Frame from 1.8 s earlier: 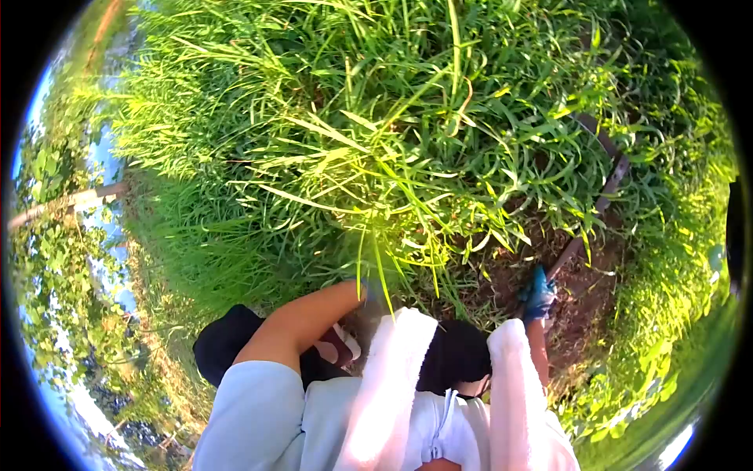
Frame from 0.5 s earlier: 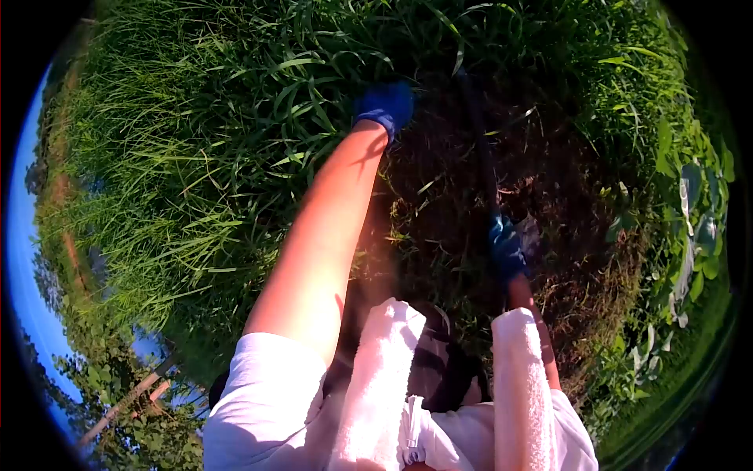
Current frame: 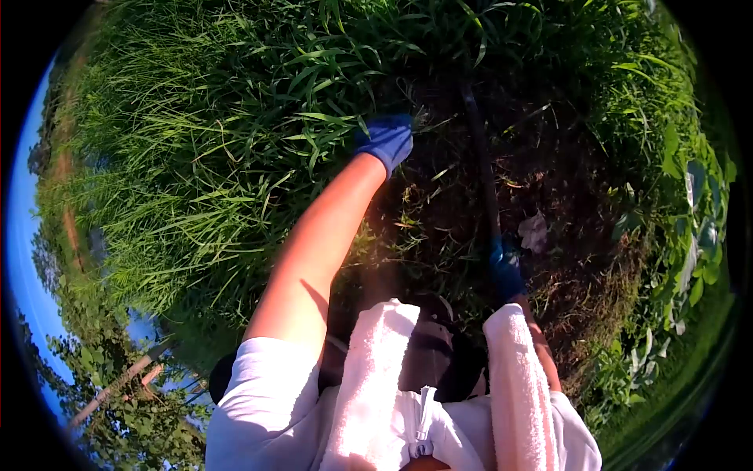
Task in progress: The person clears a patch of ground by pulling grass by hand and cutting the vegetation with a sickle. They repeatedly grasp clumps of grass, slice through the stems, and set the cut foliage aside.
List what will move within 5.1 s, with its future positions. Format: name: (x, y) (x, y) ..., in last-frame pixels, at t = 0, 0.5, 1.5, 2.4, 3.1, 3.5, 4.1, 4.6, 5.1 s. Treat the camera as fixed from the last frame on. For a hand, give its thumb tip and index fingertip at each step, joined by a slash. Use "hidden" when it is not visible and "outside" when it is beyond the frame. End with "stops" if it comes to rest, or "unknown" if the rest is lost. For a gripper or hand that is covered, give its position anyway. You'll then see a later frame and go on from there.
sickle with wooden handle: (485, 162) (437, 157) (480, 217) (440, 190) (458, 223) (415, 210) (405, 228) (436, 236) (450, 269)
bunch of long grass: (347, 130) (307, 138) (321, 245) (291, 234) (302, 250) (282, 246) (275, 243) (295, 269) (291, 281)
left hand: (403, 135)/(399, 136) (359, 137)/(357, 132) (366, 249)/(373, 247) (335, 244)/(347, 227) (357, 259)/(355, 253) (329, 253)/(330, 255) (320, 255)/(322, 248) (346, 311)/(347, 306) (334, 295)/(332, 294)
right hand: (490, 252)/(490, 247) (468, 237)/(473, 233) (493, 290)/(495, 285) (471, 278)/(476, 272) (489, 300)/(498, 300) (470, 275)/(475, 266) (456, 287)/(469, 278) (476, 305)/(489, 301) (490, 310)/(502, 304)

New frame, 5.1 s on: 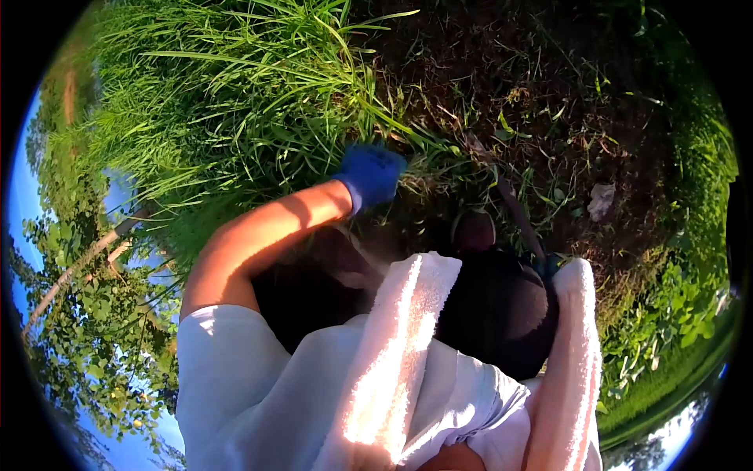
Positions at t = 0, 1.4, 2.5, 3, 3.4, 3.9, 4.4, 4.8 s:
sickle with wooden handle: (509, 198) (442, 104) (488, 128) (420, 74) (470, 99) (406, 78) (438, 82) (421, 121)
bunch of long grass: (335, 144) (299, 82) (303, 119) (258, 67) (275, 114) (247, 80) (293, 174) (280, 134)
left hand: (386, 176)/(382, 174) (347, 100)/(347, 91) (346, 135)/(345, 133) (311, 66)/(308, 67) (324, 133)/(326, 128) (297, 86)/(295, 84) (343, 196)/(344, 191) (333, 146)/(336, 144)
right hand: (537, 257)/(546, 256) (490, 190)/(488, 188) (514, 215)/(520, 214) (467, 146)/(478, 151) (508, 194)/(513, 194) (471, 154)/(481, 155) (492, 177)/(492, 173) (483, 193)/(492, 189)

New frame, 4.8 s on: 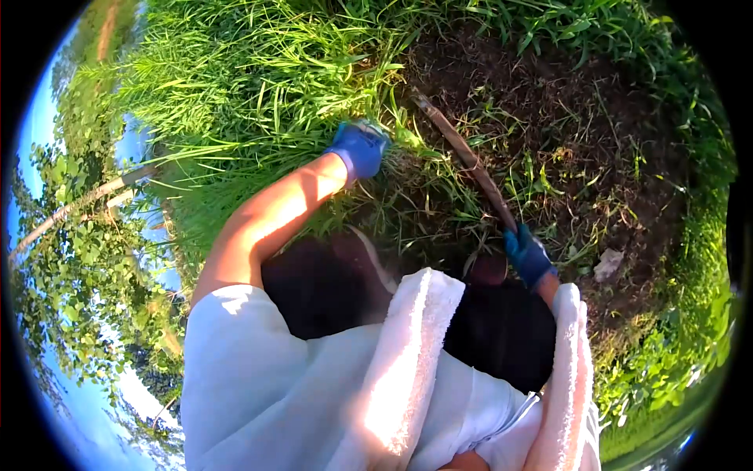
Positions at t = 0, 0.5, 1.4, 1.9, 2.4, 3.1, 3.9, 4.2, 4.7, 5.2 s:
sickle with wooden handle: (466, 153) (506, 116) (435, 93) (501, 153) (412, 84) (405, 96) (434, 122) (457, 169) (448, 119) (466, 166)
bunch of long grass: (324, 130) (309, 117) (281, 72) (302, 133) (269, 92) (253, 109) (291, 161) (284, 158) (266, 161) (265, 189)
left hand: (375, 155)/(377, 154) (369, 107)/(371, 98) (334, 72)/(335, 62) (347, 124)/(352, 125) (324, 91)/(313, 89) (309, 106)/(293, 100) (346, 160)/(356, 131) (345, 148)/(335, 150) (329, 152)/(316, 141) (319, 175)/(315, 172)
right hand: (507, 236)/(515, 233) (513, 219)/(515, 222) (459, 148)/(472, 149) (521, 242)/(531, 242) (454, 150)/(463, 147) (447, 154)/(459, 152) (477, 203)/(492, 201) (491, 227)/(502, 222) (485, 215)/(497, 209) (523, 239)/(531, 238)

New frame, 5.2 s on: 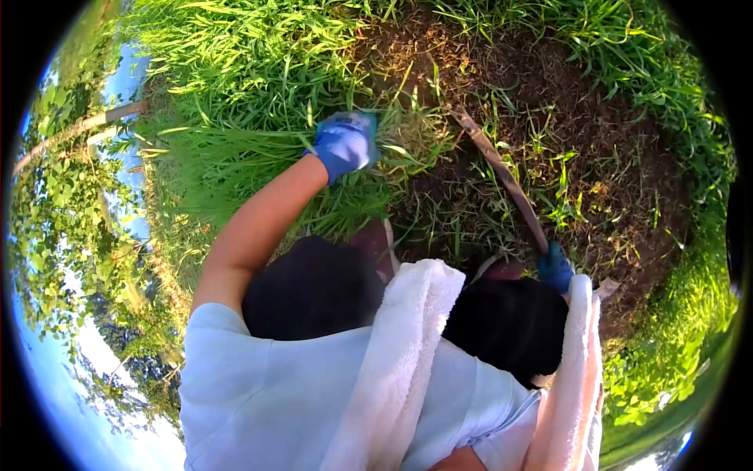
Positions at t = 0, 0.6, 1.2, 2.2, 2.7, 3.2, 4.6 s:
sickle with wooden handle: (501, 171) (455, 174) (477, 181) (438, 152) (429, 162) (462, 201) (472, 119)
bunch of long grass: (296, 147) (299, 176) (302, 186) (282, 186) (284, 187) (284, 206) (263, 193)
left hand: (368, 145)/(361, 140) (362, 188)/(360, 170) (364, 195)/(358, 194) (351, 210)/(339, 182) (346, 203)/(339, 184) (358, 220)/(345, 207) (384, 221)/(389, 186)
right hand: (541, 253)/(546, 253) (510, 243)/(516, 239) (525, 263)/(537, 257) (489, 235)/(498, 229) (477, 229)/(488, 223) (510, 257)/(518, 249) (518, 216)/(522, 226)

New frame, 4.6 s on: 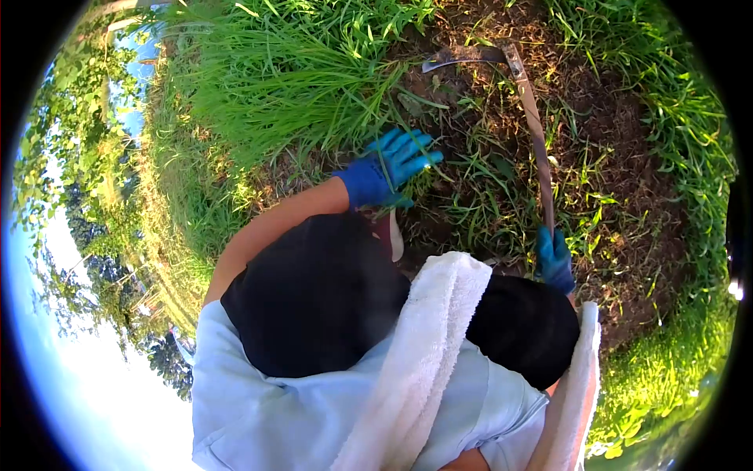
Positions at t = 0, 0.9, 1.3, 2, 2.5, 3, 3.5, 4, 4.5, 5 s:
sickle with wooden handle: (534, 124) (483, 101) (506, 106) (501, 127) (467, 130) (496, 151) (511, 146) (428, 111) (419, 116) (508, 70)
handful of grass stems: hidden (314, 72) (316, 100) (299, 127) (293, 138) (298, 160) (292, 164) (281, 157) (281, 153) (340, 92)
left hand: (415, 187)/(438, 154) (385, 69)/(382, 68) (391, 99)/(392, 90) (361, 113)/(363, 85) (342, 121)/(344, 111) (348, 143)/(350, 137) (343, 147)/(349, 137) (323, 133)/(322, 123) (319, 129)/(315, 125) (351, 95)/(361, 98)
right hand: (542, 233)/(540, 243) (509, 188)/(515, 195) (516, 203)/(518, 209) (521, 228)/(527, 230) (498, 217)/(507, 221) (534, 254)/(544, 255) (548, 251)/(554, 248) (484, 191)/(496, 191) (462, 189)/(478, 189) (567, 168)/(586, 178)

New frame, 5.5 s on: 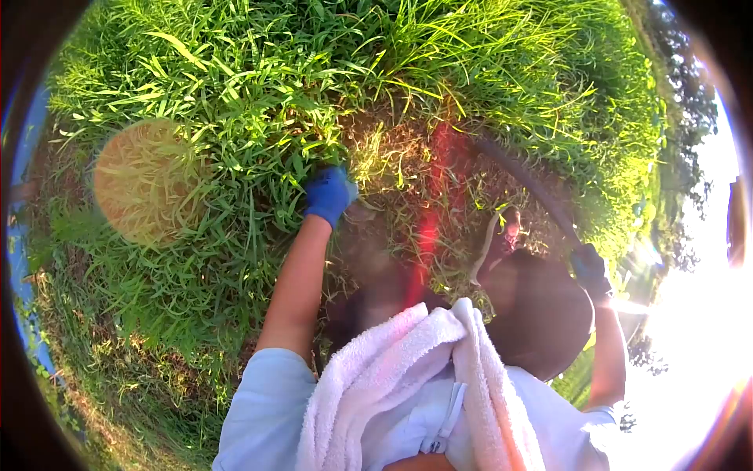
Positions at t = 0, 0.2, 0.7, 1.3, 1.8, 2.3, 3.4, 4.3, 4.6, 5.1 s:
sickle with wooden handle: (526, 180) (535, 192) (572, 244) (536, 224) (534, 249) (545, 203) (527, 229) (525, 238) (553, 175) (539, 213)
bunch of leafy grass: hidden hidden hidden (553, 157) (544, 155) (541, 129) (533, 136) (517, 172) (542, 123) (533, 107)
left hand: (349, 183)/(338, 175) (355, 185)/(333, 168) (362, 184)/(348, 168) (572, 186)/(571, 189) (557, 183)/(554, 181) (554, 147)/(555, 144) (544, 163)/(540, 161) (530, 193)/(527, 188) (555, 144)/(557, 138) (547, 128)/(542, 126)
right hand: (574, 252)/(577, 253) (563, 255)/(562, 253) (559, 284)/(553, 293) (526, 259)/(523, 261) (525, 286)/(518, 290) (538, 238)/(531, 241) (525, 275)/(521, 276) (533, 280)/(523, 282) (549, 211)/(541, 217) (541, 251)/(535, 255)

